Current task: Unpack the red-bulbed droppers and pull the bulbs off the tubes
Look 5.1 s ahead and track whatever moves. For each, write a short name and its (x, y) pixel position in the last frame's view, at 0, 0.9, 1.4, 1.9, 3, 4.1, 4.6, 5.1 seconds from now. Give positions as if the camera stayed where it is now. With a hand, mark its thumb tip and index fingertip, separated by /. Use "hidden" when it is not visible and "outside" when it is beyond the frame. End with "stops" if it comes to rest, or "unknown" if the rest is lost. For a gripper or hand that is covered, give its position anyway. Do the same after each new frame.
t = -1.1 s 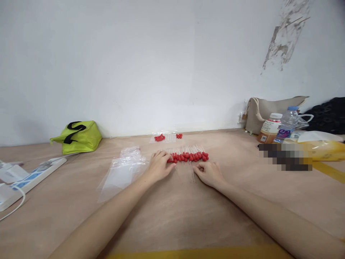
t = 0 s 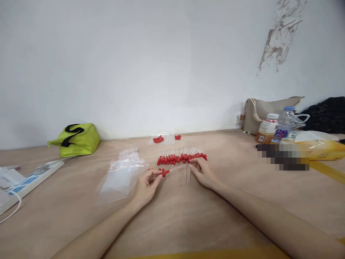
red rubber dropper bulb: (165, 173) (171, 186) (153, 174) (148, 169) hidden hidden hidden hidden
clear glass dropper tube: (178, 168) (182, 185) (188, 173) (186, 171) hidden hidden hidden hidden
red rubber dropper bulb: hidden hidden hidden hidden (170, 161) (165, 169) (169, 179) (170, 183)
clear glass dropper tube: hidden hidden hidden hidden hidden (177, 162) (181, 179) (181, 183)
left hand: (162, 175)/(162, 174) (171, 186)/(172, 188) (153, 173)/(156, 174) (148, 170)/(149, 170) (175, 163)/(174, 162) (163, 171)/(163, 174) (165, 180)/(166, 180) (172, 184)/(173, 185)
right hand: (192, 166)/(190, 164) (185, 185)/(185, 188) (191, 174)/(189, 176) (187, 167)/(185, 168) (189, 170)/(190, 170) (189, 170)/(186, 171) (184, 180)/(181, 176) (182, 183)/(180, 184)

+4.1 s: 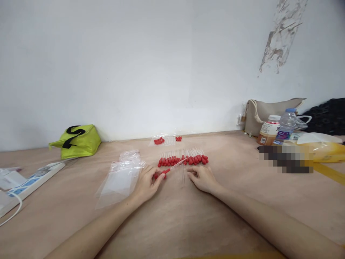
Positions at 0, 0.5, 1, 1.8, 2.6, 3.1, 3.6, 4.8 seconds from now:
red rubber dropper bulb: (166, 171) (170, 181) (171, 186) (143, 166) (148, 170) hidden hidden (149, 172)
clear glass dropper tube: (178, 163) (182, 181) (182, 185) (193, 170) (188, 177) hidden hidden hidden
red rubber dropper bulb: hidden hidden hidden hidden hidden (166, 160) (169, 155) (177, 184)
clear glass dropper tube: hidden hidden hidden hidden hidden hidden (177, 152) (187, 184)
left hand: (164, 173)/(164, 176) (166, 182)/(167, 182) (173, 186)/(174, 187) (144, 169)/(145, 165) (149, 169)/(149, 168) (171, 163)/(171, 159) (170, 156)/(169, 159) (175, 184)/(176, 186)
right hand: (190, 172)/(187, 173) (186, 182)/(182, 178) (184, 185)/(181, 186) (195, 171)/(194, 172) (192, 189)/(188, 170) (191, 186)/(187, 172) (192, 180)/(189, 172) (188, 184)/(188, 186)

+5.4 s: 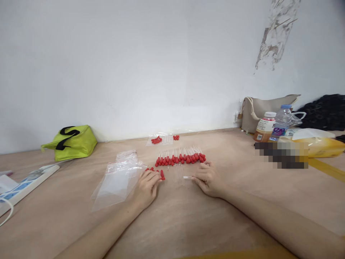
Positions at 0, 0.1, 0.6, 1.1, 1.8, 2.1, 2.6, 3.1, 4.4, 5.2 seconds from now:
red rubber dropper bulb: (161, 180) (165, 179) (145, 164) (140, 168) hidden hidden hidden hidden hidden hidden
clear glass dropper tube: (190, 178) (188, 174) (186, 168) (184, 176) hidden hidden hidden hidden hidden hidden
red rubber dropper bulb: hidden hidden hidden hidden (158, 163) (157, 161) (169, 179) (173, 180) (147, 166) hidden
clear glass dropper tube: hidden hidden hidden hidden (159, 154) (160, 153) (183, 178) (184, 180) (189, 169) hidden
left hand: (164, 181)/(168, 182) (161, 178)/(166, 177) (144, 166)/(142, 161) (146, 167)/(145, 167) (160, 158)/(155, 162) (158, 156)/(154, 160) (167, 179)/(166, 183) (172, 182)/(174, 179) (146, 168)/(145, 165) (153, 160)/(150, 164)
right hand: (191, 178)/(195, 184) (193, 174)/(192, 177) (190, 169)/(188, 170) (181, 181)/(184, 170) (190, 168)/(185, 167) (189, 170)/(186, 165) (195, 168)/(191, 159) (185, 179)/(182, 177) (190, 169)/(188, 171) (194, 166)/(195, 168)

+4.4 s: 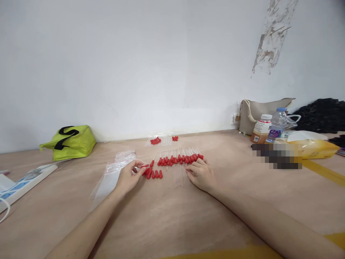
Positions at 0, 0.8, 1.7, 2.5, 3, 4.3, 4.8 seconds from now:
red rubber dropper bulb: (152, 164) (152, 163) (160, 169) (171, 178) (173, 185) (148, 162) (144, 166)
clear glass dropper tube: (155, 156) (155, 155) (169, 161) (182, 178) (183, 184) (187, 166) (183, 174)
left hand: (145, 168)/(144, 165) (151, 160)/(149, 164) (160, 171)/(159, 174) (170, 180)/(169, 179) (169, 183)/(171, 185) (146, 166)/(150, 160) (146, 164)/(145, 161)
right hand: (188, 170)/(186, 171) (192, 166)/(193, 169) (187, 169)/(185, 171) (184, 181)/(180, 175) (185, 182)/(183, 184) (191, 168)/(186, 167) (185, 174)/(185, 176)

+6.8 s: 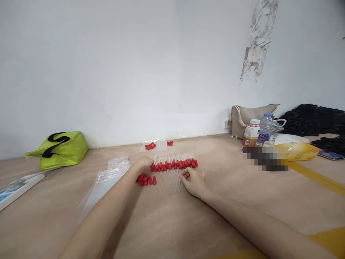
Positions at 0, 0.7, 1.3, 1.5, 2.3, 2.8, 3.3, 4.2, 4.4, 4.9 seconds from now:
red rubber dropper bulb: (156, 172) (164, 186) (160, 190) (154, 180) (143, 174) (140, 175) hidden hidden hidden hidden
clear glass dropper tube: hidden (175, 186) (177, 187) (181, 177) (178, 180) hidden hidden hidden hidden hidden
red rubber dropper bulb: hidden hidden hidden hidden hidden (154, 170) (156, 167) (159, 179) (162, 183) (167, 188)
clear glass dropper tube: hidden hidden hidden hidden hidden hidden hidden (172, 168) (174, 176) (178, 187)
right hand: (183, 176)/(183, 176) (176, 190)/(172, 182) (181, 187)/(180, 189) (185, 177)/(182, 178) (177, 185)/(179, 177) (177, 188)/(179, 176) (178, 185)/(178, 172) (187, 171)/(183, 166) (181, 180)/(178, 169) (178, 188)/(176, 187)

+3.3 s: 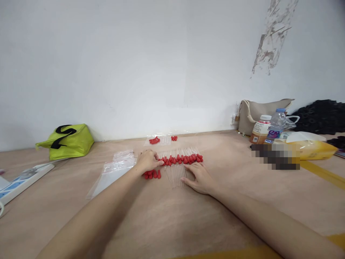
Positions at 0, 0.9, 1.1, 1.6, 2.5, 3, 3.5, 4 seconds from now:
red rubber dropper bulb: (160, 161) (164, 173) (167, 177) (172, 181) (172, 189) (133, 161) (140, 168) hidden
clear glass dropper tube: hidden (177, 163) (179, 171) (183, 182) (181, 187) (186, 165) (184, 173) hidden
left hand: (163, 162)/(157, 161) (160, 179)/(161, 178) (162, 181)/(164, 179) (170, 185)/(173, 179) (166, 188)/(172, 190) (133, 163)/(136, 160) (141, 164)/(139, 163) (143, 160)/(141, 158)
right hand: (183, 179)/(183, 167) (192, 166)/(188, 161) (187, 174)/(183, 163) (183, 182)/(180, 181) (185, 187)/(183, 188) (191, 167)/(188, 166) (185, 169)/(185, 170) (192, 165)/(194, 170)

